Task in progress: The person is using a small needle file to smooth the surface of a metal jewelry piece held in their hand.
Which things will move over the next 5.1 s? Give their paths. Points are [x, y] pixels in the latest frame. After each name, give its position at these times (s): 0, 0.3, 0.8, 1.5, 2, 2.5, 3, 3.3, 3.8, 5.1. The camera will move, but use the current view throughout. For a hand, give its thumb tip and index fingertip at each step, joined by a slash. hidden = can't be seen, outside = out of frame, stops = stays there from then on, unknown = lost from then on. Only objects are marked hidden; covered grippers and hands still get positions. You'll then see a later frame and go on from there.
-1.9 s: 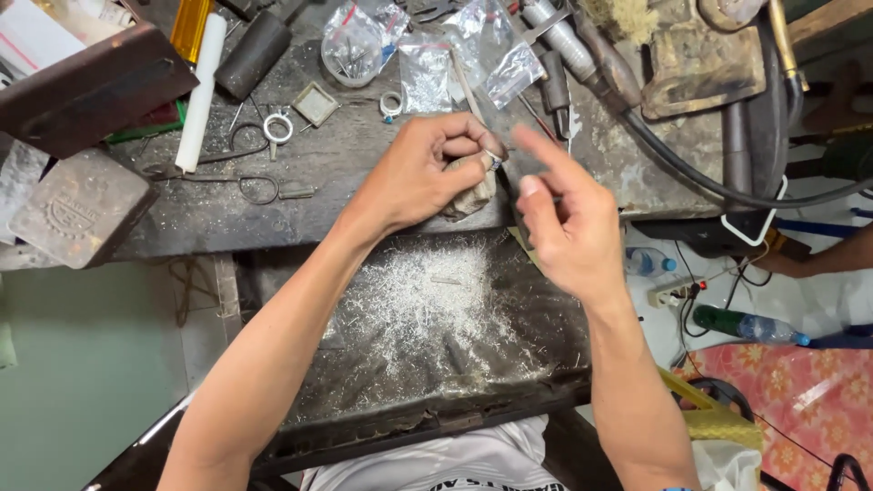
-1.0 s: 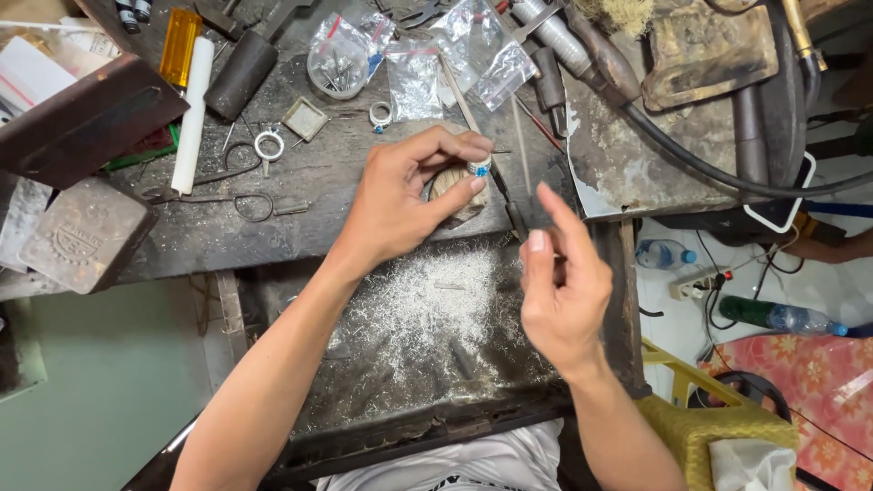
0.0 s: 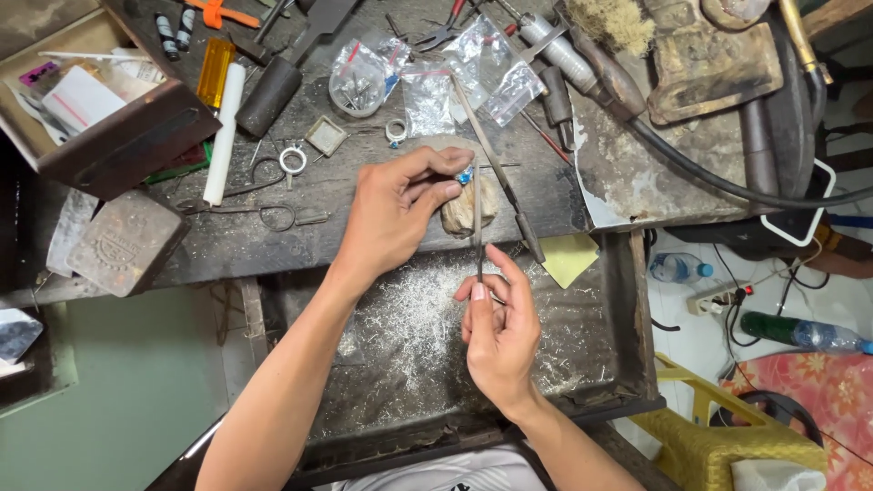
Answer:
small needle file: [477, 225] [475, 216] [478, 211] [475, 217] [478, 206] [476, 203] [479, 178] [474, 193] [470, 209] [470, 204]
left hand: [460, 186]/[464, 173] [459, 186]/[461, 171] [458, 184]/[463, 158] [459, 186]/[452, 187] [470, 181]/[473, 185] [469, 180]/[472, 186] [467, 179]/[470, 185] [468, 179]/[468, 186] stops
right hand: [478, 293]/[489, 248] [483, 284]/[491, 240] [479, 281]/[493, 241] [474, 283]/[484, 243] [470, 281]/[478, 234] [467, 274]/[468, 232] [468, 245]/[455, 217] [464, 256]/[448, 233] [453, 280]/[439, 253] [455, 269]/[441, 245]

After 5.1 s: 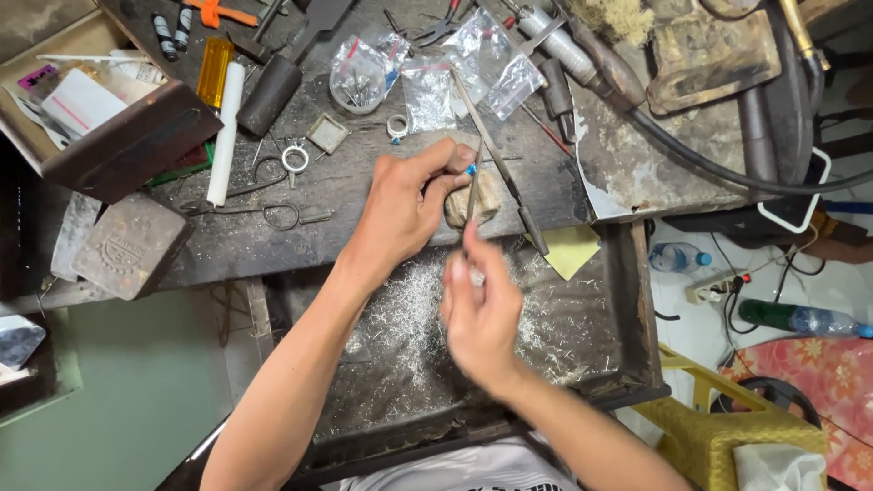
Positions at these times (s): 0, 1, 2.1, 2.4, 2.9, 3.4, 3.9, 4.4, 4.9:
small needle file: [472, 199] [473, 204] [467, 204] [468, 198] [474, 173] [469, 188] [463, 202] [475, 171] [470, 180]
right hand: [458, 265]/[444, 242] [462, 271]/[448, 255] [448, 267]/[439, 240] [451, 261]/[444, 231] [457, 236]/[447, 211] [449, 246]/[440, 223] [438, 268]/[435, 238] [452, 231]/[449, 199] [453, 245]/[447, 218]

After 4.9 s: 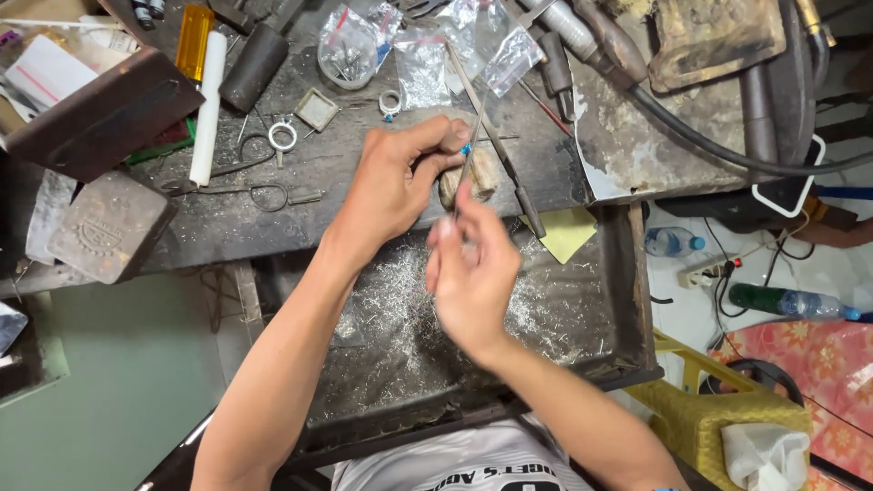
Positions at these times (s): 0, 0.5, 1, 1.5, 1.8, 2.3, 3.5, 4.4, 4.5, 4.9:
small needle file: [468, 161] [460, 191] [474, 153] [469, 183] [495, 152] [552, 168] [509, 205] [505, 178] [503, 212] [503, 216]
silver ring with blue stone: [465, 149] [466, 149] [467, 152] [465, 151] [465, 151] [462, 148] [495, 196] stops
left hand: [464, 158]/[460, 165] [463, 156]/[462, 163] [459, 157]/[463, 164] [455, 159]/[461, 162] [462, 156]/[458, 157] [466, 156]/[476, 127] [498, 191]/[486, 202] [494, 185]/[480, 211] [511, 184]/[480, 212] [496, 188]/[482, 215]
right hand: [450, 227]/[443, 200] [441, 262]/[436, 228] [459, 224]/[451, 194] [457, 256]/[450, 223] [494, 210]/[495, 162] [540, 240]/[539, 203] [518, 276]/[517, 236] [503, 240]/[513, 196] [496, 273]/[507, 235] [500, 276]/[502, 237]

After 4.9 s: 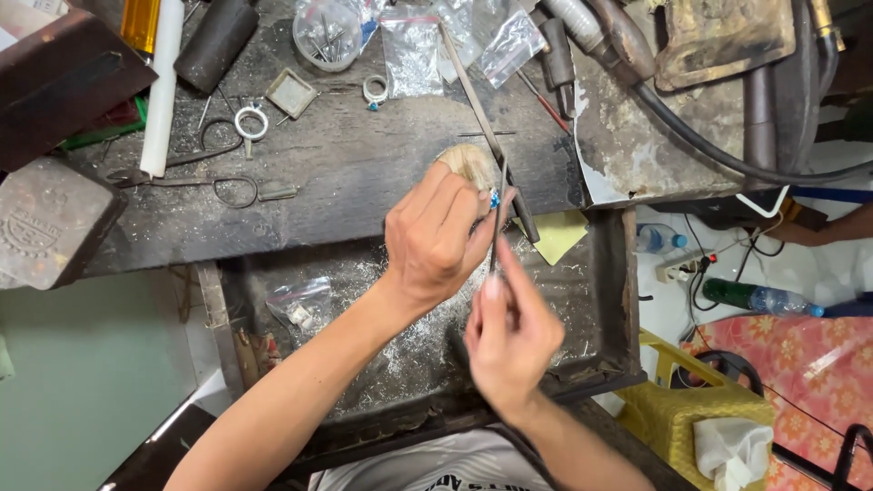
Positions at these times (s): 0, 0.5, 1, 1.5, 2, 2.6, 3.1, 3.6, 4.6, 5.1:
small needle file: [498, 221] [493, 237] [497, 205] [498, 198] [524, 195] [506, 193] [491, 208] [497, 175] [495, 231] [496, 208]
left hand: [492, 193]/[476, 220] [496, 191]/[478, 217] [491, 190]/[475, 216] [496, 192]/[479, 208] [512, 204]/[494, 191] [496, 198]/[471, 206] [478, 196]/[468, 199] [489, 190]/[472, 206] [504, 193]/[474, 206] [505, 193]/[473, 203]
right hand: [493, 286]/[496, 244] [482, 301]/[492, 265] [498, 268]/[500, 231] [501, 258]/[503, 215] [525, 269]/[531, 222] [513, 270]/[520, 220] [491, 277]/[502, 231] [495, 248]/[505, 202] [491, 296]/[499, 258] [500, 268]/[501, 229]

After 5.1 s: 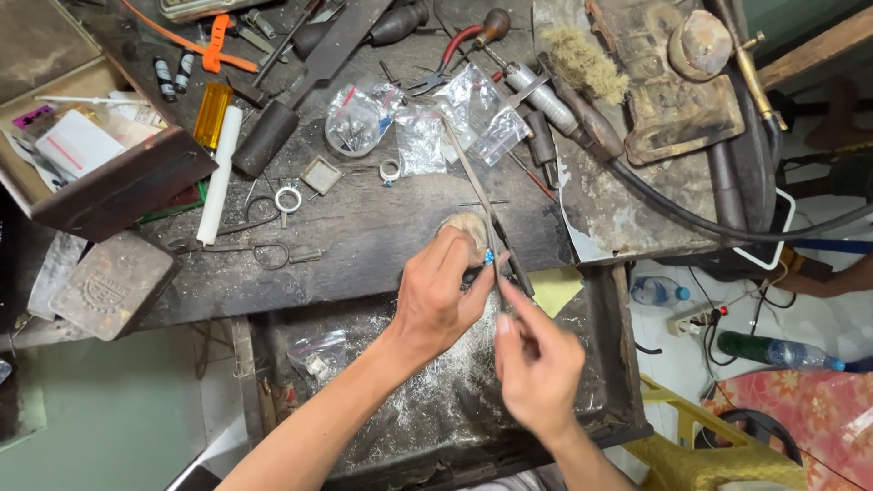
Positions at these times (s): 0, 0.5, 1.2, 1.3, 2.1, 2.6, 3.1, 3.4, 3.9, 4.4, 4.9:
small needle file: [496, 270] [499, 254] [501, 248] [497, 263] [495, 278] [492, 283] [494, 251] [495, 274] [495, 248] [527, 236] [522, 244]
silver ring with blue stone: [488, 255] [493, 258] [494, 258] [491, 258] [491, 258] [486, 256] [490, 257] [487, 254] [491, 255] [491, 256] [495, 222]
left hand: [504, 257]/[476, 267] [497, 255]/[474, 273] [500, 255]/[474, 275] [506, 257]/[477, 271] [506, 256]/[475, 273] [503, 255]/[473, 269] [501, 254]/[475, 267] [498, 256]/[474, 265] [493, 256]/[479, 264] [504, 256]/[489, 249] [511, 233]/[503, 216]
right hand: [502, 324]/[501, 289] [495, 313]/[503, 274] [491, 309]/[506, 266] [484, 325]/[498, 287] [483, 337]/[497, 298] [484, 341]/[495, 306] [495, 305]/[499, 269] [494, 333]/[498, 292] [505, 303]/[500, 265] [530, 301]/[540, 259] [525, 305]/[530, 267]

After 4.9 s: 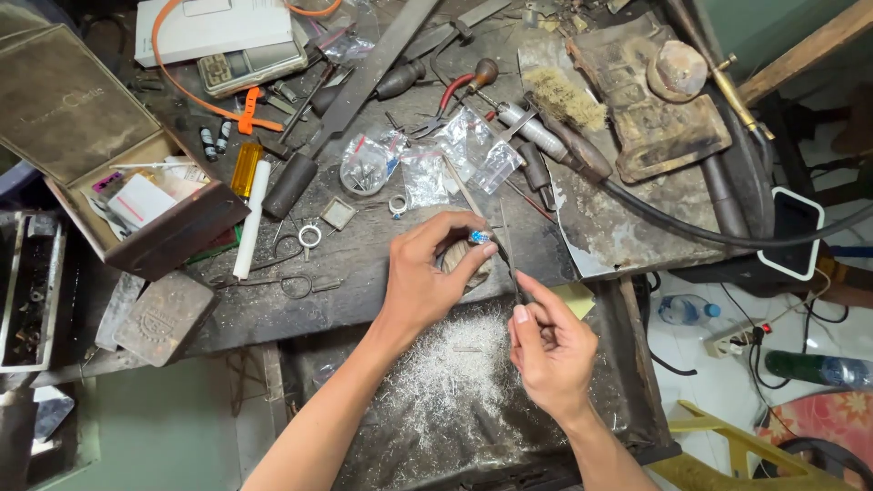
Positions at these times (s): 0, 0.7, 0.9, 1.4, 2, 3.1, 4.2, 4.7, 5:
small needle file: [510, 256] [497, 254] [502, 250] [502, 251] [504, 252] [470, 257] [470, 242] stops
left hand: [494, 245]/[486, 230] [476, 248]/[487, 233] [481, 245]/[490, 233] [481, 244]/[489, 232] [482, 247]/[498, 231] [461, 234]/[451, 246] [467, 233]/[458, 236] [468, 231]/[459, 235] [461, 229]/[451, 243]
right hand: [517, 314]/[520, 278] [510, 313]/[511, 272] [512, 310]/[510, 278] [508, 311]/[508, 279] [507, 314]/[505, 281] [451, 321]/[472, 270] [443, 305]/[445, 271] [441, 293]/[448, 263] [435, 293]/[443, 263]

